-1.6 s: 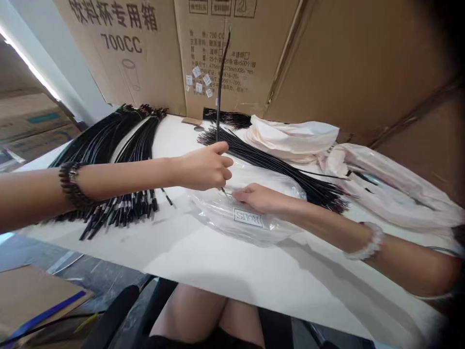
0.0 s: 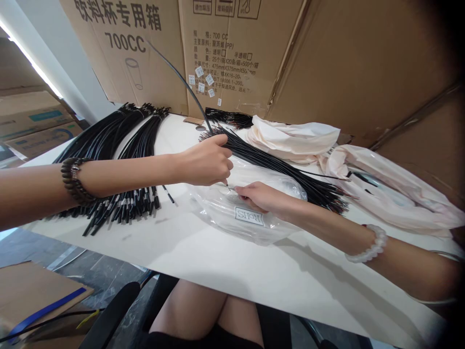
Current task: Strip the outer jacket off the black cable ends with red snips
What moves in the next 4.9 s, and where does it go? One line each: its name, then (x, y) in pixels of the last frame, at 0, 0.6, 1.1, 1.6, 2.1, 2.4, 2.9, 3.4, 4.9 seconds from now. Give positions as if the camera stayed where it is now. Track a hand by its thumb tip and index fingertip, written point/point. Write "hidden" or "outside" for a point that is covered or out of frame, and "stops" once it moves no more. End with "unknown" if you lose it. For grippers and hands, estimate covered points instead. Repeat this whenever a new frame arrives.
black cable: (201, 107) (189, 103) (172, 99) (160, 104) (156, 109) (158, 110) (139, 120) (150, 145) (155, 137)

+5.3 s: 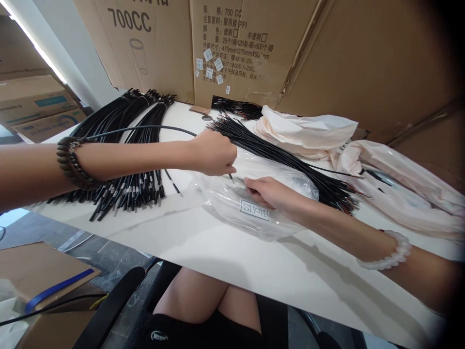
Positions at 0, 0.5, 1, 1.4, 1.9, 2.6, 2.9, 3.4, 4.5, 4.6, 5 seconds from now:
black cable: (163, 127) (200, 106) (207, 103) (221, 114) (223, 117) (255, 113) (257, 109) (255, 108) (251, 113) (251, 107) (231, 86)
red snips: (249, 189) (248, 193) (247, 193) (245, 194) (242, 194) (251, 195) (251, 196) (248, 194) (242, 190) (243, 189) (260, 182)
left hand: (231, 167)/(216, 167) (227, 172)/(217, 170) (226, 174)/(217, 170) (225, 177)/(214, 175) (222, 179)/(213, 177) (225, 163)/(213, 170) (224, 160)/(213, 171) (222, 163)/(213, 173) (223, 162)/(212, 171) (224, 162)/(213, 170) (223, 151)/(210, 157)
right hand: (244, 179)/(253, 193) (239, 184)/(254, 199) (235, 184)/(248, 200) (234, 185)/(251, 201) (235, 191)/(252, 199) (240, 188)/(257, 199) (238, 188)/(257, 199) (238, 185)/(259, 196) (238, 186)/(256, 194) (241, 185)/(258, 195) (249, 186)/(269, 193)

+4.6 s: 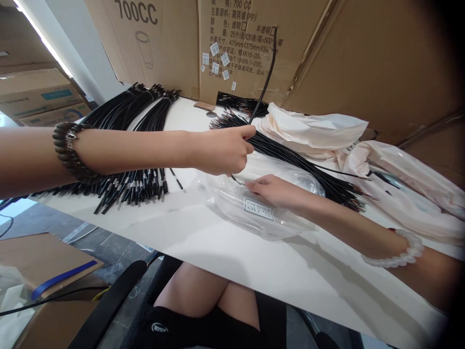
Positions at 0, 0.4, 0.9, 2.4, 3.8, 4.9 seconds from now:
black cable: (259, 103) (240, 80) (300, 69) (305, 67) (341, 52) (83, 100)
red snips: (247, 187) (265, 180) (310, 89) (289, 115) (327, 109) hidden
left hand: (229, 158)/(217, 166) (228, 147)/(215, 153) (239, 157)/(230, 160) (246, 191)/(242, 198) (267, 190)/(274, 182) (195, 163)/(207, 172)
right hand: (245, 183)/(263, 193) (254, 184)/(275, 192) (290, 74)/(269, 102) (272, 121)/(262, 133) (292, 110)/(284, 128) unknown

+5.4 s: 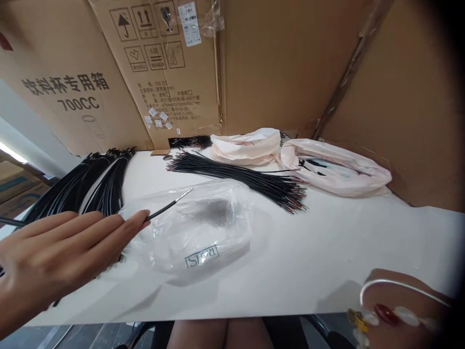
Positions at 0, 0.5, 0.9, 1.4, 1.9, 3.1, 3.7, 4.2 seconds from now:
black cable: (16, 223) (148, 219) (134, 219) (145, 220) (142, 220) outside outside outside
red snips: hidden (220, 182) (200, 189) (192, 192) (190, 194) (179, 247) (174, 229) (169, 242)
left hand: (132, 226)/(144, 221) (126, 225)/(136, 218) (119, 219)/(129, 219) (139, 222)/(139, 222) (128, 221)/(133, 224) (134, 227)/(130, 230) (113, 243)/(122, 241) (129, 226)/(123, 232)

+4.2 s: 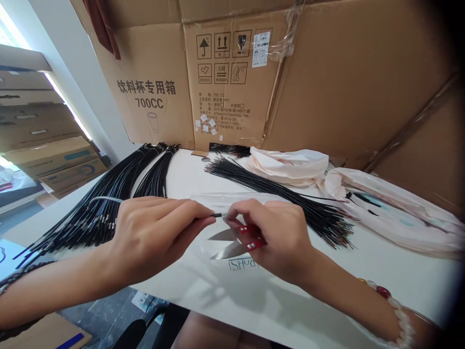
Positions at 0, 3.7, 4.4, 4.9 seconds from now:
black cable: (113, 200) (124, 199) (133, 204) (103, 199)
red snips: (240, 240) (281, 264) (259, 201) (272, 193)
left hand: (210, 216)/(202, 220) (201, 219)/(201, 216) (210, 203)/(207, 213) (216, 217)/(189, 236)
right hand: (244, 220)/(233, 219) (251, 256)/(250, 254) (231, 206)/(237, 217) (254, 187)/(238, 183)

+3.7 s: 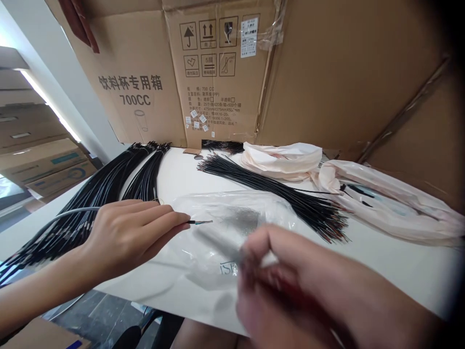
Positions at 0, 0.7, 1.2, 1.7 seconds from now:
black cable: (87, 209) (97, 215) (59, 212) (105, 210)
red snips: (265, 274) (243, 202) (258, 193) (333, 144)
left hand: (183, 224)/(184, 221) (191, 208)/(190, 218) (198, 222)/(170, 245) (181, 232)/(195, 241)
right hand: (231, 267)/(232, 264) (213, 209)/(221, 221) (239, 187)/(221, 184) (317, 147)/(323, 147)

